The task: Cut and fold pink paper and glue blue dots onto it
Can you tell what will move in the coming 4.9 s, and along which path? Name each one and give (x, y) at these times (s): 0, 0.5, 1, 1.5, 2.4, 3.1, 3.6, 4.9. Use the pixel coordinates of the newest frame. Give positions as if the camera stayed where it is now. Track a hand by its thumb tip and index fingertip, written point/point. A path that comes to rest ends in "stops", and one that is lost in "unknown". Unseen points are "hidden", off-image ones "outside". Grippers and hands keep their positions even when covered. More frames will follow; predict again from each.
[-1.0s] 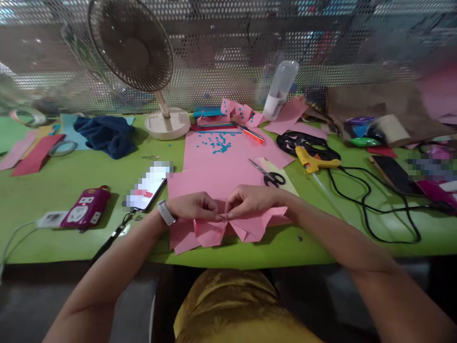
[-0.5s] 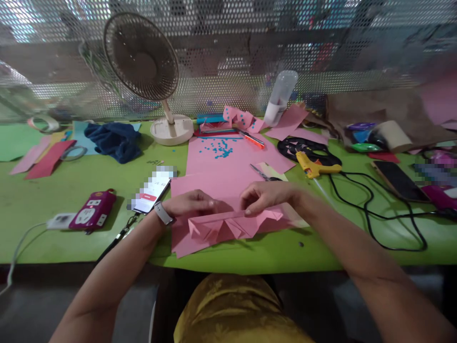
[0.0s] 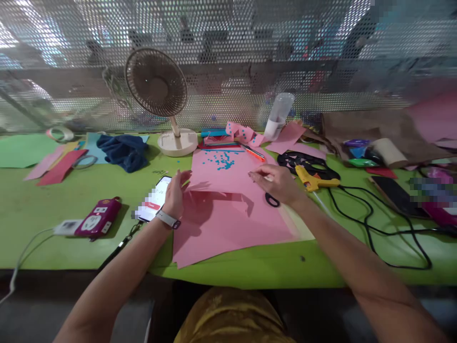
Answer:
folded pink paper strip: (220, 186) (221, 190) (223, 181) (225, 183) (224, 185) (224, 185) (224, 185) (223, 196)
left hand: (180, 170)/(190, 172) (206, 188)/(199, 181) (202, 186)/(201, 174) (212, 202)/(218, 198) (216, 205)/(223, 203) (216, 206)/(224, 204) (217, 206)/(223, 204) (225, 191)/(225, 190)
right hand: (250, 177)/(250, 180) (243, 195)/(237, 185) (244, 183)/(243, 182) (248, 180)/(250, 188) (235, 165)/(236, 165) (228, 165)/(228, 160) (227, 162)/(228, 160) (229, 190)/(232, 192)

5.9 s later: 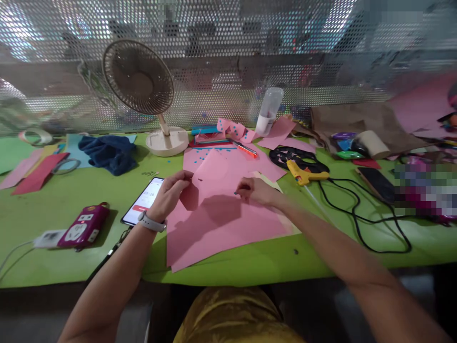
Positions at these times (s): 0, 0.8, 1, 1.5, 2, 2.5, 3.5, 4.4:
folded pink paper strip: (213, 177) (221, 189) (220, 188) (218, 186) (218, 185) (217, 188) (225, 189) (225, 190)
yellow hot glue gun: (302, 174) (302, 174) (302, 174) (299, 161) (296, 147) (260, 173) (240, 199) (238, 201)
left hand: (189, 182)/(195, 181) (202, 191)/(213, 186) (202, 190)/(212, 186) (200, 189)/(209, 185) (207, 193)/(206, 174) (200, 197)/(197, 199) (213, 208)/(209, 201) (214, 209)/(213, 201)
right hand: (237, 193)/(239, 194) (287, 163)/(285, 165) (316, 162)/(310, 159) unknown

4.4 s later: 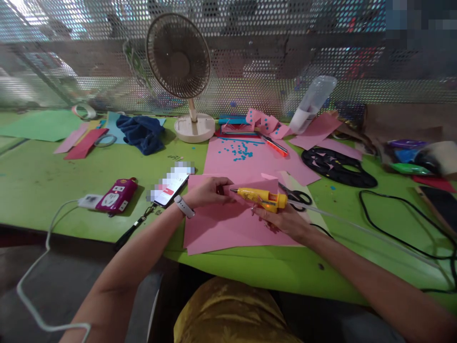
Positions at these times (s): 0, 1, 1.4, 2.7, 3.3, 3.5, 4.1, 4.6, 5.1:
yellow hot glue gun: (263, 198) (262, 196) (262, 197) (262, 198) (261, 198) (260, 198) (260, 198) (263, 198) (336, 162)
right hand: (252, 209)/(259, 216) (252, 209)/(258, 215) (252, 208)/(258, 215) (251, 209)/(255, 215) (253, 210)/(248, 209) (253, 212)/(248, 209) (259, 216)/(249, 209) (256, 211)/(253, 208) (326, 170)/(336, 161)

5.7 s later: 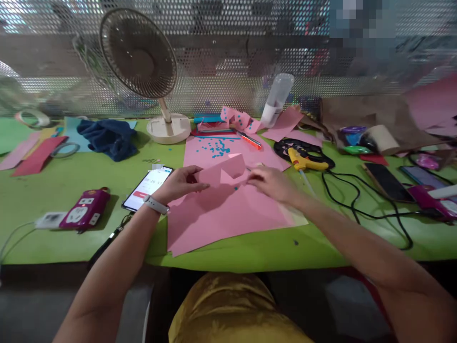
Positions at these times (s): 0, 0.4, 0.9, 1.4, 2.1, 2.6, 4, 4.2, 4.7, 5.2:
folded pink paper strip: (222, 171) (218, 168) (220, 171) (223, 176) (227, 183) (223, 180) (222, 181) stops
small blue paper dot: (236, 188) hidden hidden hidden (234, 187) (231, 188) hidden (228, 194) stops
left hand: (210, 187)/(208, 177) (207, 183)/(206, 174) (210, 184)/(208, 178) (213, 187)/(212, 181) (217, 196)/(217, 186) (216, 189)/(211, 166) (232, 195)/(231, 200) stops
right hand: (251, 180)/(250, 182) (238, 189)/(238, 189) (237, 191)/(238, 190) (236, 186)/(240, 185) (232, 185)/(236, 183) (230, 187)/(233, 186) (230, 192)/(227, 189) (231, 189)/(229, 186) (231, 193)/(225, 192) (230, 197)/(224, 193)

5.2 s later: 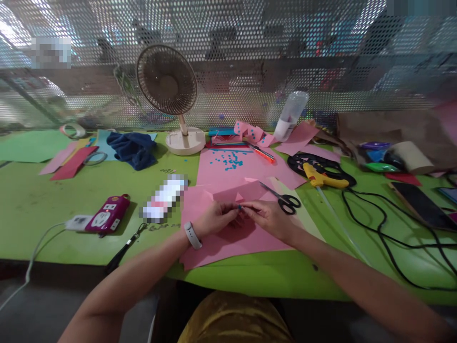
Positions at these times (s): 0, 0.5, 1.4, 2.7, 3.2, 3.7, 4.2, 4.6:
folded pink paper strip: (233, 192) (233, 194) (234, 193) (246, 193) (246, 190) (245, 190) (245, 194) (243, 198)
small blue paper dot: (240, 208) (240, 207) (240, 205) (237, 205) (238, 204) (238, 204) (237, 206) (231, 206)
left hand: (245, 211)/(246, 217) (245, 214)/(245, 218) (223, 209)/(213, 204) (237, 214)/(233, 212) (237, 214)/(234, 211) (237, 215)/(234, 212) (238, 212)/(234, 212) (236, 207)/(227, 211)
right hand: (244, 211)/(237, 206) (246, 213)/(239, 212) (245, 209)/(242, 211) (239, 206)/(240, 209) (239, 206)/(240, 210) (239, 206)/(239, 210) (239, 208)/(240, 212) (251, 200)/(250, 204)

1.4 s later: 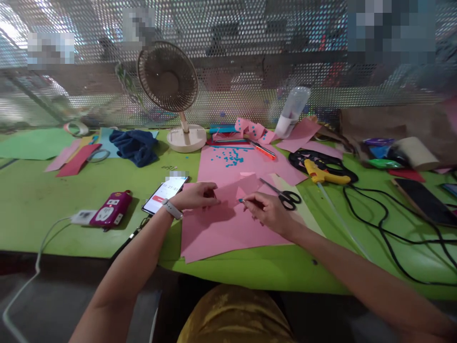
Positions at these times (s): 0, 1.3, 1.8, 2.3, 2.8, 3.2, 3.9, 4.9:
folded pink paper strip: (234, 189) (246, 189) (247, 186) (246, 186) (245, 190) (244, 193) (238, 207) (244, 190)
small blue paper dot: (241, 201) (238, 200) (239, 200) (238, 200) (238, 202) (231, 201) hidden (235, 184)
left hand: (224, 205)/(214, 200) (237, 210)/(234, 208) (237, 210)/(234, 206) (238, 211)/(235, 208) (239, 207)/(235, 207) (236, 203)/(228, 206) (235, 203)/(224, 208) (232, 192)/(231, 191)
right hand: (245, 205)/(243, 206) (239, 201)/(240, 205) (239, 201)/(241, 205) (239, 202)/(240, 206) (239, 203)/(241, 208) (252, 195)/(251, 200) (247, 200)/(250, 205) (256, 185)/(254, 189)

